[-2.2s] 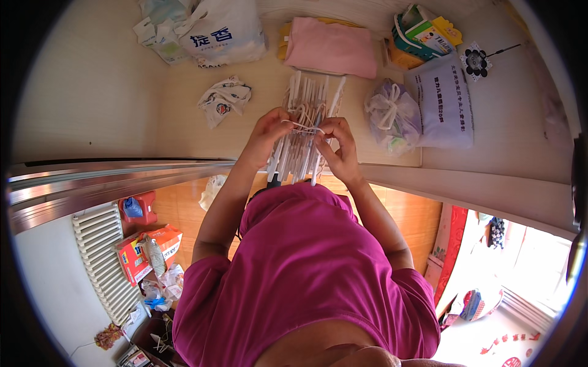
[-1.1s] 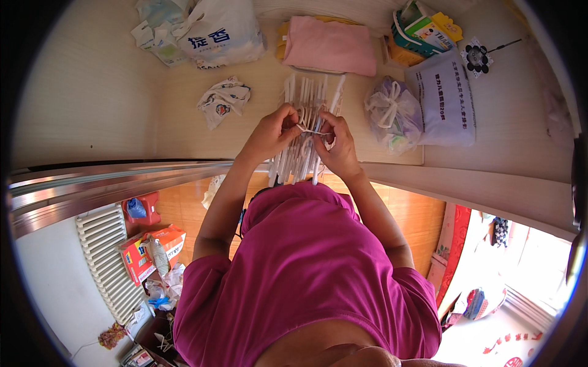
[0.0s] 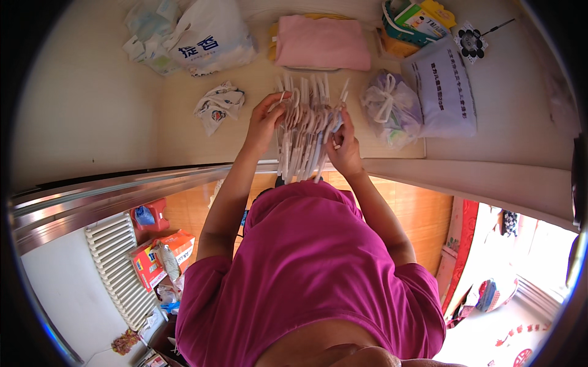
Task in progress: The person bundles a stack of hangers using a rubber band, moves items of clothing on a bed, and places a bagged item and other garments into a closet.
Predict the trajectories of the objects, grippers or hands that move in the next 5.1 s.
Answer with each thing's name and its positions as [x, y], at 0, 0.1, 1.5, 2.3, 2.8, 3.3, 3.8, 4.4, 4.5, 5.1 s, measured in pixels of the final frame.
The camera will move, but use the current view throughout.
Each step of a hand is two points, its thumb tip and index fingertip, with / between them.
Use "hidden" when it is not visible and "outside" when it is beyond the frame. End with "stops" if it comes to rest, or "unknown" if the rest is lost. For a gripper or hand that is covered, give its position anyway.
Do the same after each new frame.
bundle of plastic hangers: [308, 126] [313, 123] [303, 127] [293, 130] [291, 132] stops
thin white tie band: [284, 97] [291, 99] [276, 111] [285, 98] [294, 104] [284, 100] [282, 89] [273, 96] [273, 96] [275, 104]
left hand: [284, 105]/[290, 98] [294, 103]/[299, 99] [265, 103]/[282, 100] [292, 86]/[309, 97] [304, 101]/[309, 97] [294, 97]/[293, 99] [276, 87]/[268, 91] [274, 78]/[272, 84] [276, 78]/[275, 84] [280, 106]/[279, 98]
right hand: [328, 139]/[346, 110] [334, 131]/[356, 105] [324, 129]/[334, 100] [316, 109]/[312, 105] [310, 100]/[297, 86] [311, 105]/[298, 93] [283, 106]/[285, 97] [284, 113]/[278, 113] [285, 113]/[279, 114] [290, 119]/[283, 117]

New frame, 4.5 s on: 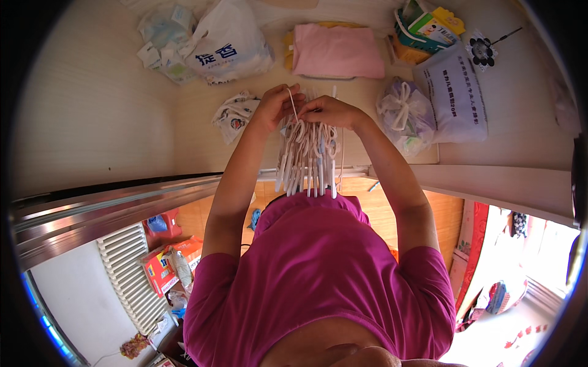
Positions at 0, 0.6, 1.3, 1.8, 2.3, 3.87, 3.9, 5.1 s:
thin white tie band: [293, 104] [296, 112] [302, 117] [305, 105] [285, 107] [312, 114] [312, 114] [307, 109]
left hand: [296, 86]/[294, 91] [301, 114]/[299, 105] [312, 124]/[297, 114] [310, 98]/[313, 96] [287, 98]/[293, 99] [309, 104]/[313, 112] [309, 104]/[313, 113] [303, 107]/[303, 112]
right hand: [305, 121]/[299, 122] [311, 126]/[303, 125] [307, 125]/[301, 122] [304, 123]/[300, 121] [304, 122]/[297, 118] [317, 112]/[313, 108] stops

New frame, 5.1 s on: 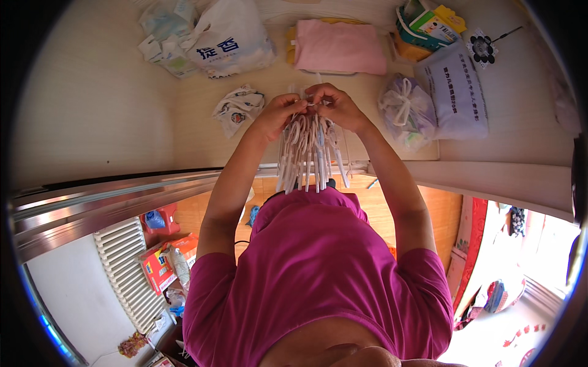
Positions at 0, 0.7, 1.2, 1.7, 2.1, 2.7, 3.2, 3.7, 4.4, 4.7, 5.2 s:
left hand: [305, 102]/[305, 107] [298, 102]/[298, 100] [298, 108]/[296, 106] [293, 109]/[288, 110] [276, 109]/[277, 116] [294, 90]/[292, 94] [299, 97]/[298, 96] [310, 89]/[312, 98] [310, 104]/[309, 100] [308, 102]/[305, 99] [300, 103]/[304, 98]
right hand: [316, 109]/[317, 104] [308, 100]/[303, 103] [308, 105]/[303, 102] [324, 104]/[323, 100] [340, 95]/[336, 97] [339, 87]/[336, 88] [323, 103]/[327, 101] [321, 106]/[326, 112] [315, 90]/[314, 92] [321, 102]/[319, 99] [310, 113]/[310, 107]

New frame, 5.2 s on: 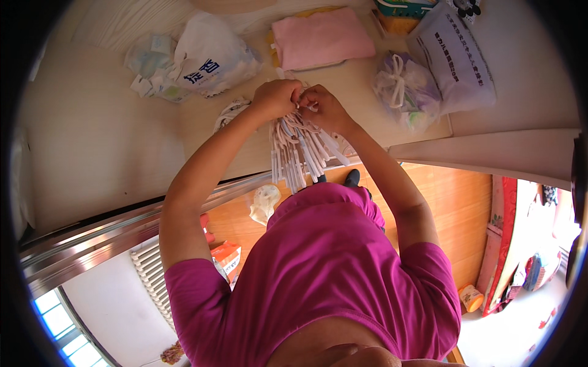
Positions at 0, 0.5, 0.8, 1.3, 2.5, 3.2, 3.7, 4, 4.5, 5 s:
bundle of plastic hangers: [298, 136] [296, 139] [296, 139] [297, 140] [302, 113] [315, 78] [316, 89] [292, 107] [302, 119] [306, 138]
thin white tie band: [302, 107] [291, 109] [292, 108] [288, 113] [300, 93] [318, 90] [319, 100] [312, 102] [299, 106] [301, 125]
left hand: [291, 106]/[293, 99] [288, 107]/[292, 105] [291, 108]/[294, 103] [289, 117]/[292, 108] [301, 126]/[272, 105] [314, 123]/[292, 87] [325, 125]/[303, 101] [314, 138]/[311, 122] [317, 153]/[312, 128] [313, 182]/[311, 156]
right hand: [302, 113]/[302, 108] [297, 109]/[292, 106] [297, 111]/[295, 109] [293, 111]/[296, 110] [311, 132]/[333, 106] [316, 123]/[317, 90] [321, 131]/[321, 107] [308, 151]/[320, 110] [317, 166]/[328, 124] [320, 194]/[336, 145]

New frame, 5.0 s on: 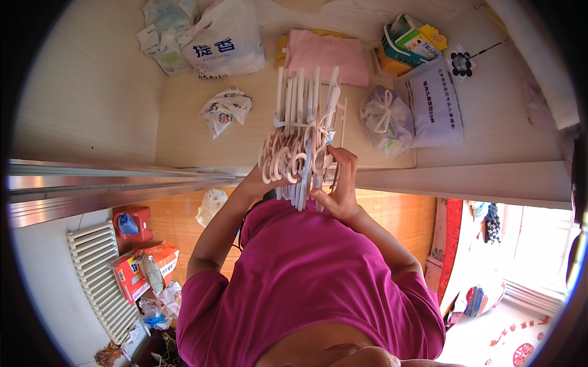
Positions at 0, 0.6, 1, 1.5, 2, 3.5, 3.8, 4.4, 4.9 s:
bundle of plastic hangers: [303, 138] [325, 134] [318, 140] [317, 142] [298, 138] [208, 98] [184, 99] [166, 110] [165, 107]
thin white tie band: [301, 125] [321, 127] [316, 128] [315, 128] [295, 120] hidden hidden hidden hidden
left hand: [297, 182]/[297, 157] [323, 180]/[320, 146] [322, 182]/[321, 155] [322, 179]/[317, 152] [293, 166]/[294, 145] [216, 121]/[184, 108] [185, 114]/[167, 107] [169, 142]/[163, 160] [170, 132]/[158, 157]
right hand: [309, 191]/[334, 149] [321, 167]/[352, 139] [317, 159]/[341, 131] [323, 158]/[345, 132] [328, 131]/[328, 129] [219, 118]/[225, 81] [190, 107]/[201, 83] [169, 112]/[192, 98] [182, 129]/[191, 101]

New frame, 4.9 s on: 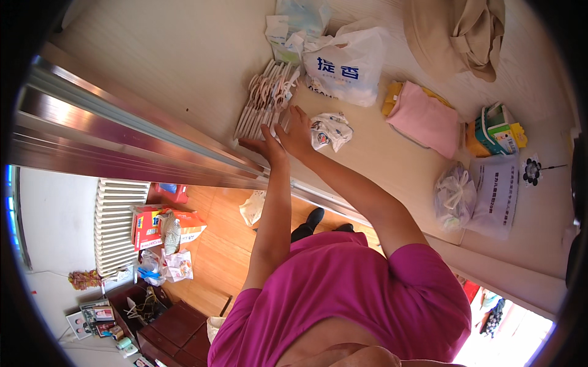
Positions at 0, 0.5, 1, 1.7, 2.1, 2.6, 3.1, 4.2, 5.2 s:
white cartoon-print baby garment: [330, 130] [325, 133] [371, 172] [369, 198] [375, 227] [362, 279] [379, 314] [361, 303] [343, 288]
left hand: [264, 125]/[240, 141] [312, 143]/[295, 135] [348, 154]/[365, 154] [350, 163]/[372, 166] [356, 200]/[374, 200] [350, 261]/[356, 255] [360, 318]/[371, 295] [355, 293]/[354, 284] [349, 279]/[355, 278]
right hand: [276, 128]/[294, 105] [336, 138]/[338, 125] [390, 185]/[386, 168] [381, 209]/[361, 194] [387, 244]/[379, 227] [365, 283]/[362, 274] [371, 305]/[367, 296] [351, 301]/[350, 291] [361, 282]/[357, 275]

